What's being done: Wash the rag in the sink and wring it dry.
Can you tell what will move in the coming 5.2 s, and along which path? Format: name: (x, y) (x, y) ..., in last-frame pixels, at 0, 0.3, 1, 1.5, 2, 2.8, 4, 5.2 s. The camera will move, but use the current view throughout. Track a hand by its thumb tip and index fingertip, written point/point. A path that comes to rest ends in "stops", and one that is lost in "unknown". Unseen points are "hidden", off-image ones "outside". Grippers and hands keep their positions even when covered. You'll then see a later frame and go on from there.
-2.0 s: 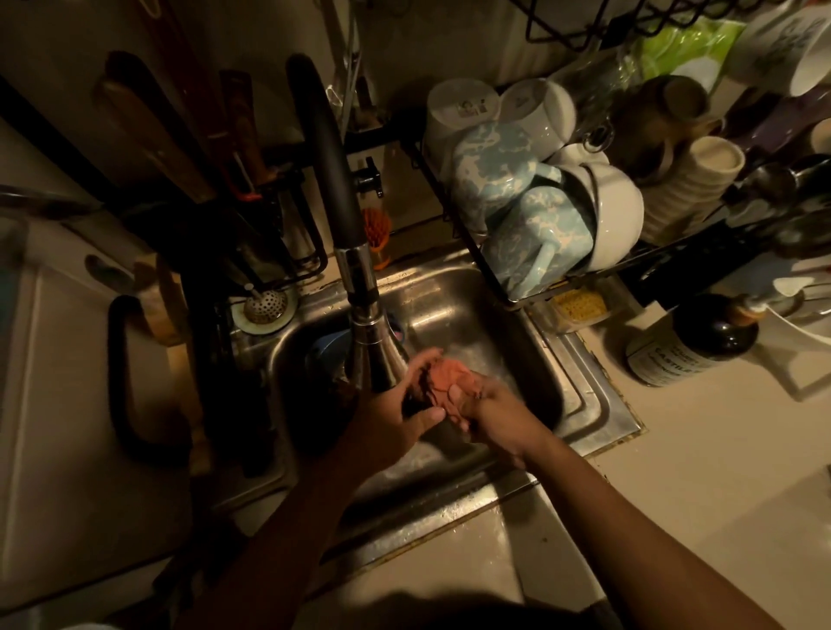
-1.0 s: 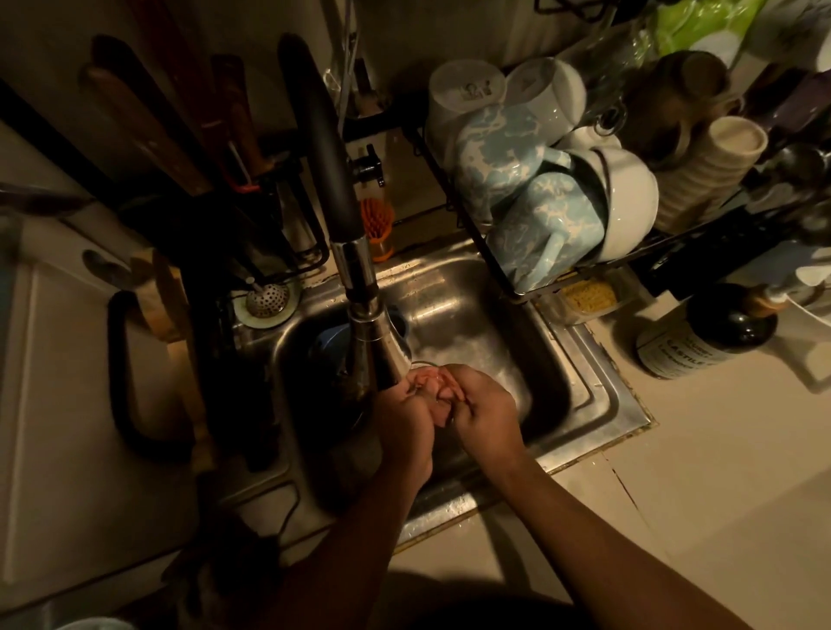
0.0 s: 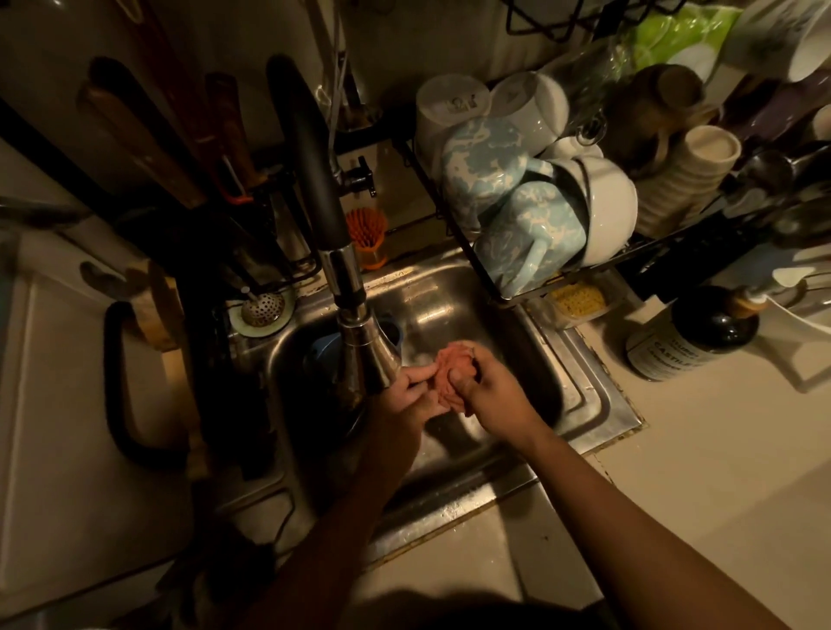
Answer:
orange-pink rag: (453, 373) (453, 391) (440, 378) (428, 381) (430, 378) (427, 383) (443, 384) (432, 391)
left hand: (438, 387)/(436, 366) (465, 394)/(462, 361) (445, 366)/(444, 354) (424, 377)/(423, 361) (443, 380)/(441, 347) (423, 372)/(433, 371) (446, 388)/(450, 374) (419, 396)/(432, 378)
right hand: (452, 375)/(449, 349) (450, 390)/(439, 378) (436, 372)/(429, 372) (432, 375)/(428, 375) (442, 384)/(423, 372) (455, 399)/(437, 366) (445, 386)/(435, 389) (450, 388)/(432, 379)

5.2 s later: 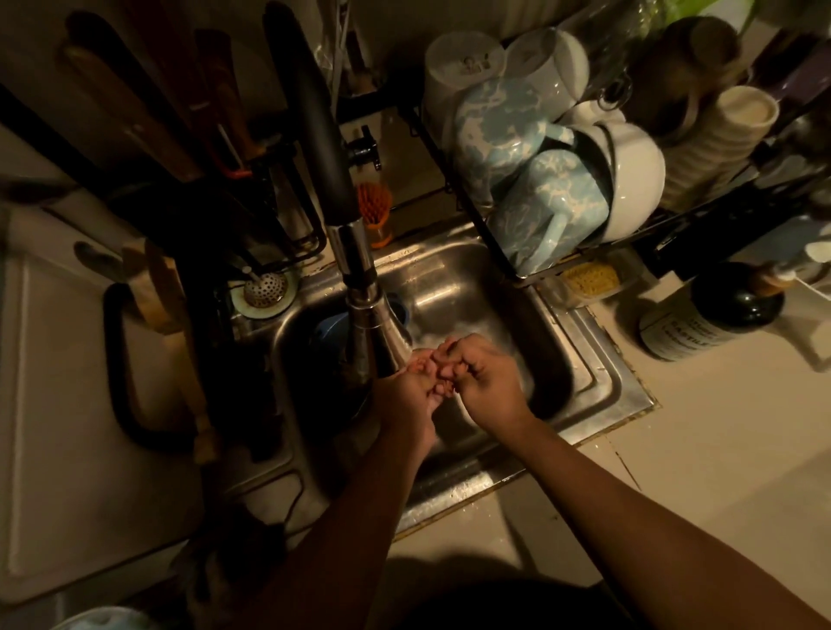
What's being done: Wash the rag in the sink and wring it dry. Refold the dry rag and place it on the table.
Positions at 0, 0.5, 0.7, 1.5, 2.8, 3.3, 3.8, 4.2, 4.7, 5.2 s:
orange-pink rag: (440, 372) (451, 384) (441, 370) (433, 363) (446, 371) (430, 375) (438, 379) (442, 379) (485, 376) outside
left hand: (427, 376)/(440, 359) (430, 380)/(452, 369) (427, 365)/(428, 356) (423, 361)/(423, 347) (436, 362)/(445, 357) (418, 359)/(404, 362) (431, 370)/(432, 356) (425, 380)/(437, 373) (467, 379)/(468, 334) outside
right hand: (459, 369)/(440, 359) (458, 358)/(434, 375) (453, 379)/(438, 372) (442, 364)/(435, 356) (453, 372)/(450, 366) (433, 373)/(428, 367) (448, 363)/(436, 368) (445, 384)/(443, 378) (501, 386)/(501, 364) outside

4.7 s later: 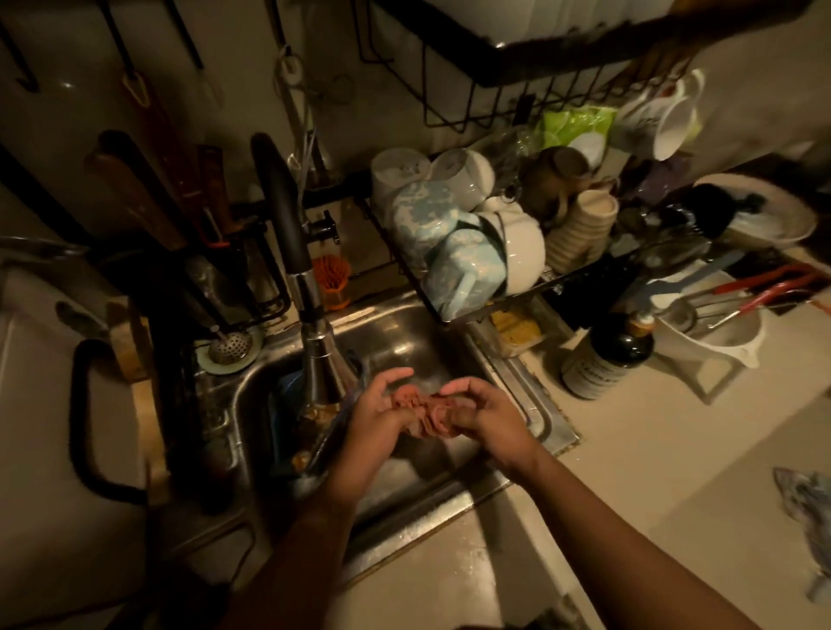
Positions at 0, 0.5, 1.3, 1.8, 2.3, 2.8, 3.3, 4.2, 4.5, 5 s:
orange-pink rag: (428, 413) (774, 497) hidden hidden hidden hidden hidden hidden hidden hidden
left hand: (414, 417)/(414, 376) (757, 462)/(768, 429) unknown
right hand: (443, 421)/(442, 401) (795, 502)/(817, 455) unknown

